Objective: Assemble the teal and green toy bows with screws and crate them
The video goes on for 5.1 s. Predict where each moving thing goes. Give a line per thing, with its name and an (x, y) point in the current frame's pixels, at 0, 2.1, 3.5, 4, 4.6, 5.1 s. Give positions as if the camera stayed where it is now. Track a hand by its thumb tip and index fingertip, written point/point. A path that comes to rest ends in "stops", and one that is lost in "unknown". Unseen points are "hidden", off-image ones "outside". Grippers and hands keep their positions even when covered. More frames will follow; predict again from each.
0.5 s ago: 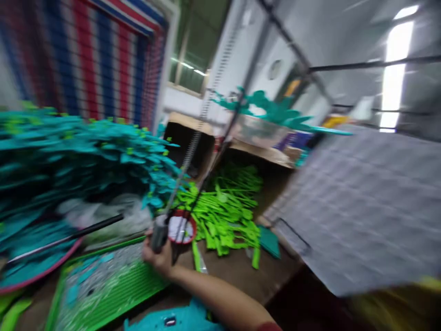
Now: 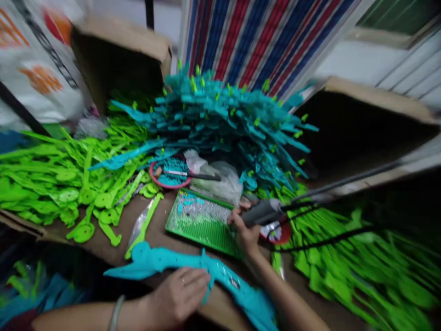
grey electric screwdriver: (260, 213) (252, 230) hidden (270, 219) (273, 206) (304, 211)
teal and green toy bow: (203, 271) (193, 266) (193, 268) (200, 268) (200, 268) (213, 275)
left hand: (202, 293)/(208, 286) (195, 292)/(204, 284) (197, 286)/(204, 274) (193, 205)/(195, 207) (198, 218)/(196, 218) (239, 275)/(238, 280)
right hand: (233, 209)/(241, 203) (218, 226)/(225, 213) unknown

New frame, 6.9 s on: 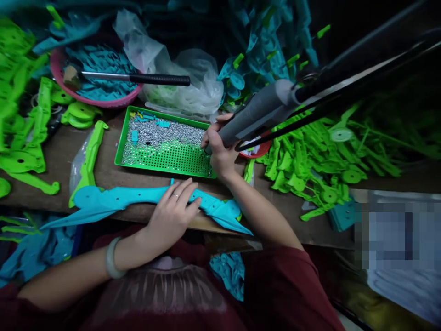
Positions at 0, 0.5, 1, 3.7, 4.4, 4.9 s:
grey electric screwdriver: (254, 115) (311, 180) hidden (268, 141) (386, 234) (326, 183)
left hand: (197, 206)/(199, 200) (196, 202)/(196, 200) (191, 201)/(194, 201) (225, 224)/(229, 213) (223, 226)/(231, 217) (224, 227)/(229, 218)
right hand: (209, 129)/(218, 121) (231, 178)/(242, 160) unknown

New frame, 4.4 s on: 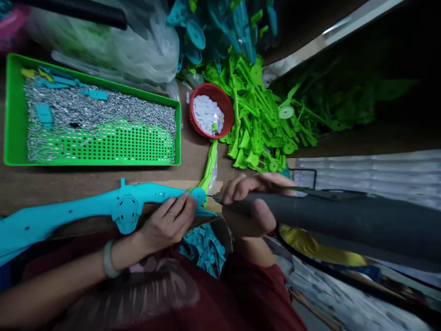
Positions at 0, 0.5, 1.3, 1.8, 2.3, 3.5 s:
grey electric screwdriver: (338, 216) (289, 167) (232, 110) (309, 163) hidden (223, 106)

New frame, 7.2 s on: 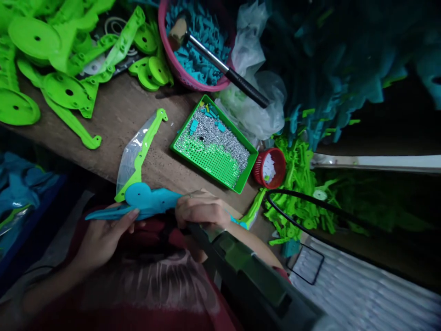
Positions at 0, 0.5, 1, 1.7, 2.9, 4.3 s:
grey electric screwdriver: (255, 280) (311, 147) (303, 144) (440, 183) (307, 137) hidden
teal and green toy bow: (181, 204) (195, 210) (195, 211) (204, 213) (204, 213) (176, 210)
left hand: (138, 209)/(132, 226) (130, 207)/(132, 212) (132, 208)/(133, 210) (182, 207)/(183, 189) (95, 190)/(98, 185) (133, 212)/(137, 211)
right hand: (161, 230)/(175, 218) (249, 137)/(254, 128) (246, 138)/(256, 129) (345, 154)/(345, 133) (255, 135)/(262, 127) unknown

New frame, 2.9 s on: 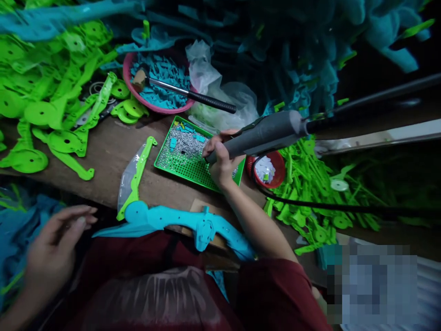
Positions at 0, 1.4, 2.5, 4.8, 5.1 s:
grey electric screwdriver: (260, 135) hidden (214, 230) outside hidden
teal and green toy bow: (198, 224) (171, 226) (186, 226) (180, 226) (185, 218)
left hand: (89, 214)/(94, 210) (125, 230)/(133, 230) (127, 229)/(131, 227) (116, 234)/(129, 247) (105, 222)/(123, 223)

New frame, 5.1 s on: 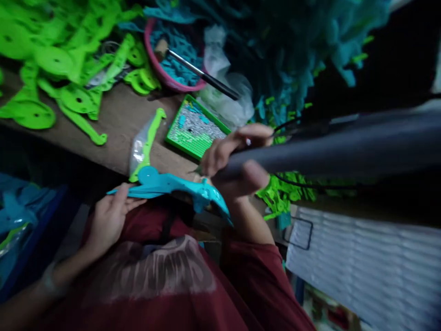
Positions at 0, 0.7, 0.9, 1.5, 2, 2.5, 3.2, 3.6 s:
grey electric screwdriver: (331, 152) (347, 170) (340, 162) (329, 146) (313, 149) stops
teal and green toy bow: (192, 188) (194, 192) (195, 192) (193, 190) (195, 190) (197, 198) (187, 195) (181, 193)
hammer with black grip: (198, 73) (198, 73) (198, 73) (198, 73) (198, 73) (205, 61) (185, 133) (178, 176)
left hand: (128, 184)/(138, 189) (196, 215)/(208, 209) (161, 216)/(167, 216) (203, 207)/(215, 201) (200, 214)/(207, 207) (178, 238)/(173, 231) (123, 198)/(123, 203) (123, 196)/(123, 202)
right hand: (226, 172)/(227, 142) (289, 162)/(293, 155) (289, 154)/(293, 149) (274, 144)/(280, 136) (176, 85)/(170, 86) (203, 65)/(199, 61) (174, 146)/(169, 118) (175, 185)/(162, 161)

